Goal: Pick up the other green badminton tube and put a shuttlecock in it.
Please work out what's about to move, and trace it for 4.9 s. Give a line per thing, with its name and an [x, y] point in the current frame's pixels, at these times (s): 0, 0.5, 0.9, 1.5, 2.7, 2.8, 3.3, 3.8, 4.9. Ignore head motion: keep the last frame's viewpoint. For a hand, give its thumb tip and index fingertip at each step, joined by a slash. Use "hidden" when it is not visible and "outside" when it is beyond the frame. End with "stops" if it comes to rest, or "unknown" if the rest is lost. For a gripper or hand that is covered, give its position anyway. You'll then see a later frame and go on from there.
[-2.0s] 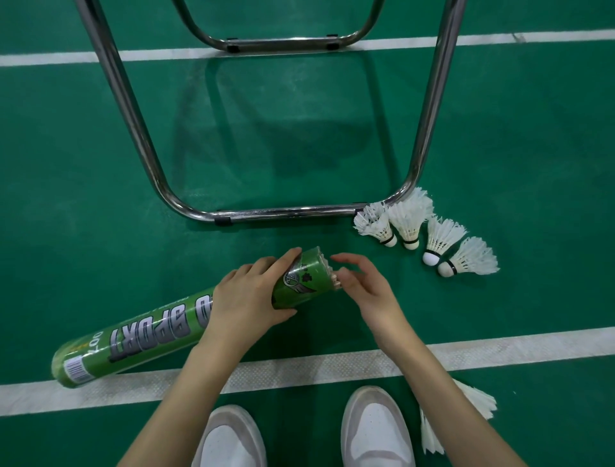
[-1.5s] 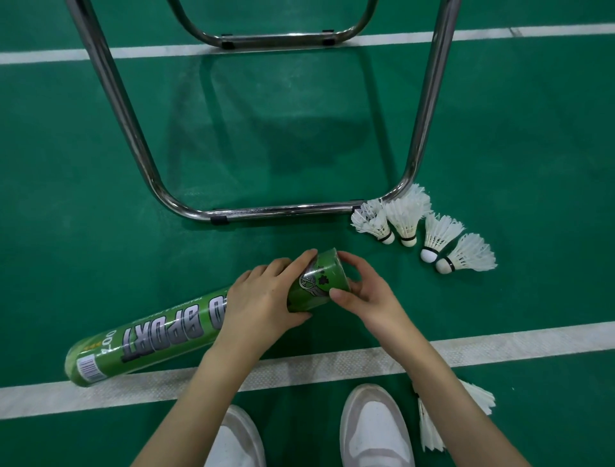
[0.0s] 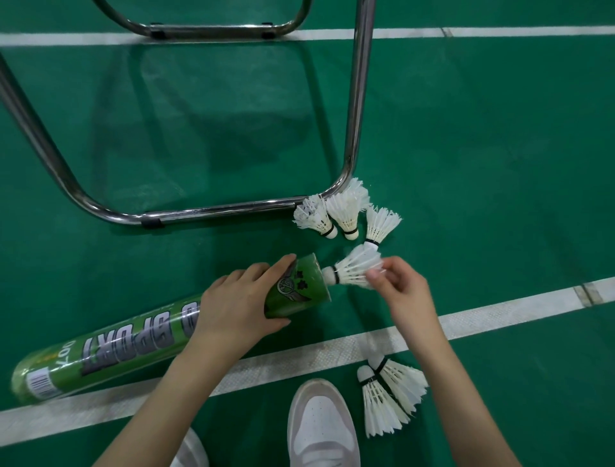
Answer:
green badminton tube: [173, 330] [174, 329] [176, 330] [178, 322] [180, 327] [180, 327] [185, 330] [186, 333] [206, 355]
white feather shuttlecock: [354, 268] [326, 276] hidden hidden hidden hidden hidden hidden hidden
white feather shuttlecock: [381, 226] [381, 226] [381, 226] [376, 235] [334, 266] [336, 272] [335, 276] hidden hidden
left hand: [296, 315]/[292, 245] [295, 307]/[291, 239] [300, 309]/[296, 240] [294, 309]/[290, 241] [303, 311]/[297, 240] [303, 310]/[296, 239] [307, 311]/[301, 240] [310, 316]/[305, 245] [315, 372]/[328, 293]
right hand: [366, 270]/[367, 276] [297, 297]/[312, 275] [303, 298]/[309, 273] [367, 239]/[384, 211] [324, 280]/[333, 262] [308, 294]/[332, 271] [313, 302]/[331, 266] [315, 303]/[324, 260] [401, 395]/[413, 371]

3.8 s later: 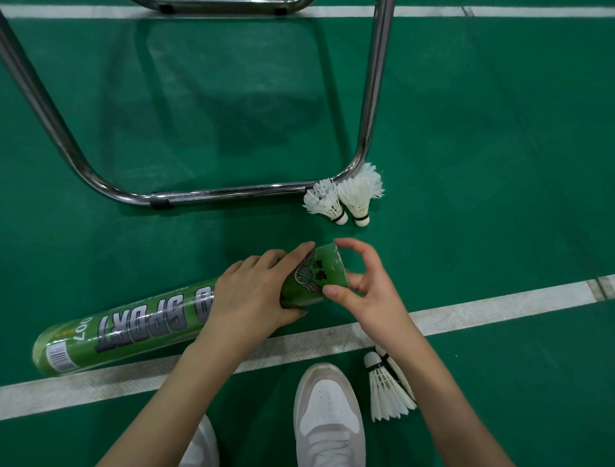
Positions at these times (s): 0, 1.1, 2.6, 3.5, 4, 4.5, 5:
green badminton tube: [191, 312] [211, 335] [219, 340] [217, 341] [216, 342] [212, 341] [194, 334]
white feather shuttlecock: [398, 372] [410, 367] [402, 343] hidden hidden hidden hidden
white feather shuttlecock: [385, 389] [385, 389] [385, 389] [385, 389] [385, 389] [382, 384] [394, 317]
left hand: [316, 300]/[312, 228] [319, 355]/[334, 278] [323, 363]/[337, 286] [321, 363]/[337, 286] [322, 365]/[337, 290] [318, 365]/[334, 289] [301, 352]/[316, 278]
right hand: [321, 287]/[331, 244] [403, 381]/[417, 358] [353, 345]/[379, 303] [355, 336]/[367, 295] [404, 404]/[415, 370] [390, 431]/[401, 384] [395, 338]/[405, 322]

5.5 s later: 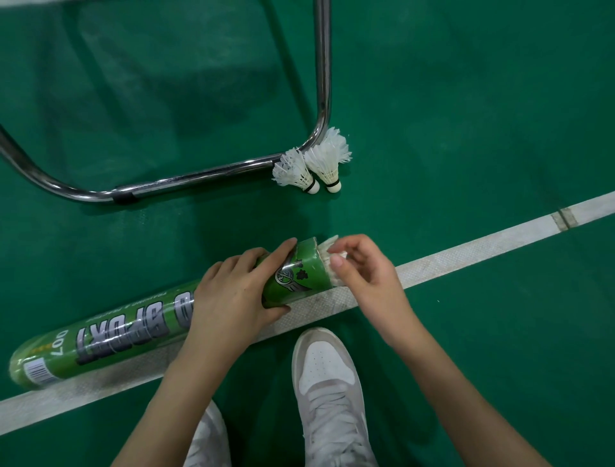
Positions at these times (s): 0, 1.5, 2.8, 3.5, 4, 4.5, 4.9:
green badminton tube: [173, 315] [172, 316] [161, 299] [164, 306] [164, 301] [158, 295] [157, 297]
white feather shuttlecock: [326, 167] [326, 167] [322, 162] [348, 174] [310, 218] [308, 226] hidden
left hand: [283, 316]/[286, 240] [284, 314]/[283, 241] [278, 283]/[264, 209] [279, 294]/[271, 221] [275, 287]/[265, 213] [274, 278]/[259, 208] [275, 282]/[260, 210]
right hand: [327, 257]/[327, 251] [296, 280]/[306, 238] [317, 184]/[321, 153] [343, 171]/[346, 167] [307, 223]/[308, 226] [277, 253]/[302, 206] [276, 257]/[294, 214]

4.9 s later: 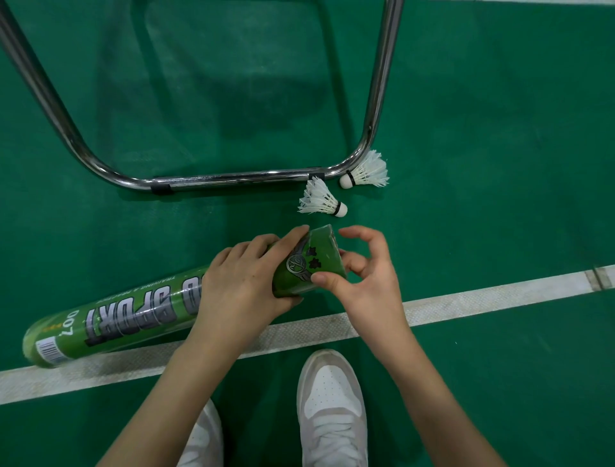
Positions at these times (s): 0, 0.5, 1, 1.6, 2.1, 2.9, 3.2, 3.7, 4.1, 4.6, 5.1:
green badminton tube: [186, 299] [185, 297] [155, 303] [154, 305] [156, 307] [161, 305] [163, 308] [165, 309] [167, 302] stops
white feather shuttlecock: [322, 199] [322, 199] [320, 199] [323, 215] [343, 222] [315, 248] hidden hidden hidden hidden hidden
white feather shuttlecock: [365, 171] [365, 171] [365, 171] [365, 171] [365, 171] [365, 171] [365, 171] [365, 171] [365, 171] [365, 171] [356, 206]
left hand: [299, 299]/[297, 226] [297, 297]/[295, 224] [270, 294]/[267, 222] [269, 297]/[267, 226] [271, 301]/[271, 229] [274, 298]/[274, 227] [277, 303]/[279, 232] [279, 305]/[281, 234] [281, 293]/[279, 223] [283, 296]/[280, 224] [282, 299]/[281, 227]
right hand: [308, 276]/[335, 237] [307, 274]/[327, 232] [321, 215]/[331, 186] [321, 216]/[326, 197] [345, 217]/[356, 216] [287, 269]/[312, 241] [293, 272]/[311, 250] [294, 272]/[312, 256] [310, 258]/[317, 244] [360, 194]/[390, 169] [365, 194]/[364, 203]

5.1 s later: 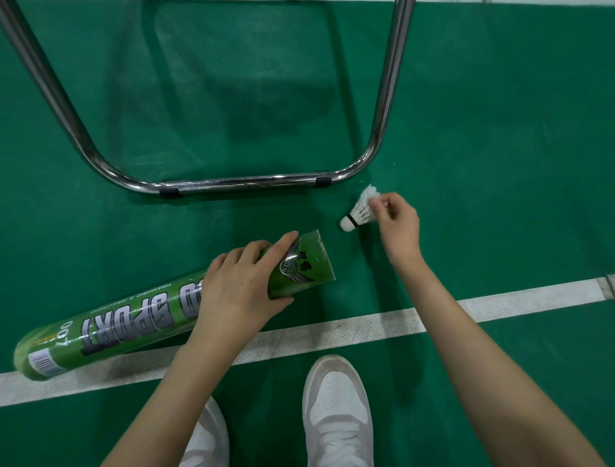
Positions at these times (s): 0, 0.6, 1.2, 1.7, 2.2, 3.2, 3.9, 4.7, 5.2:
white feather shuttlecock: [361, 211] [335, 245] [331, 260] hidden hidden hidden hidden hidden hidden
right hand: [371, 198]/[369, 207] [339, 254]/[334, 264] [302, 286]/[322, 260] [306, 292]/[313, 266] [303, 278]/[310, 256] unknown

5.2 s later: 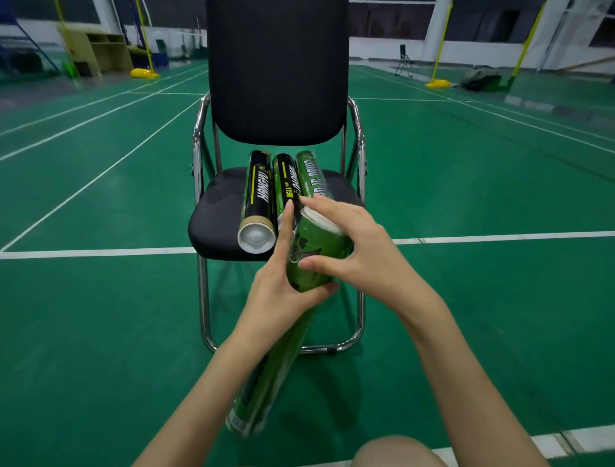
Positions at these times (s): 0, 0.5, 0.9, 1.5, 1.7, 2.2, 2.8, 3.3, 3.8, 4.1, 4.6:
green badminton tube: [286, 323] [285, 333] [290, 335] [286, 350] [286, 355] [305, 345] [309, 347] [308, 343] [282, 348] [243, 324] [187, 202]
white tube cap: [323, 219] [316, 225] [320, 226] [318, 239] [320, 245] [325, 235] [326, 233] [324, 229] [307, 231] [294, 208] [267, 110]
left hand: [335, 286]/[293, 200] [335, 291]/[297, 208] [341, 292]/[306, 213] [340, 301]/[302, 222] [341, 306]/[305, 229] [348, 298]/[300, 207] [350, 294]/[310, 216] [344, 294]/[308, 212] [327, 295]/[291, 215] [305, 279]/[273, 183] [269, 213]/[235, 38]
right hand: [297, 264]/[300, 194] [295, 265]/[295, 199] [301, 264]/[299, 204] [301, 268]/[297, 216] [304, 271]/[296, 224] [300, 266]/[299, 219] [305, 255]/[306, 230] [304, 255]/[319, 208] [286, 251]/[300, 222] [280, 223]/[285, 191] [252, 162]/[264, 84]

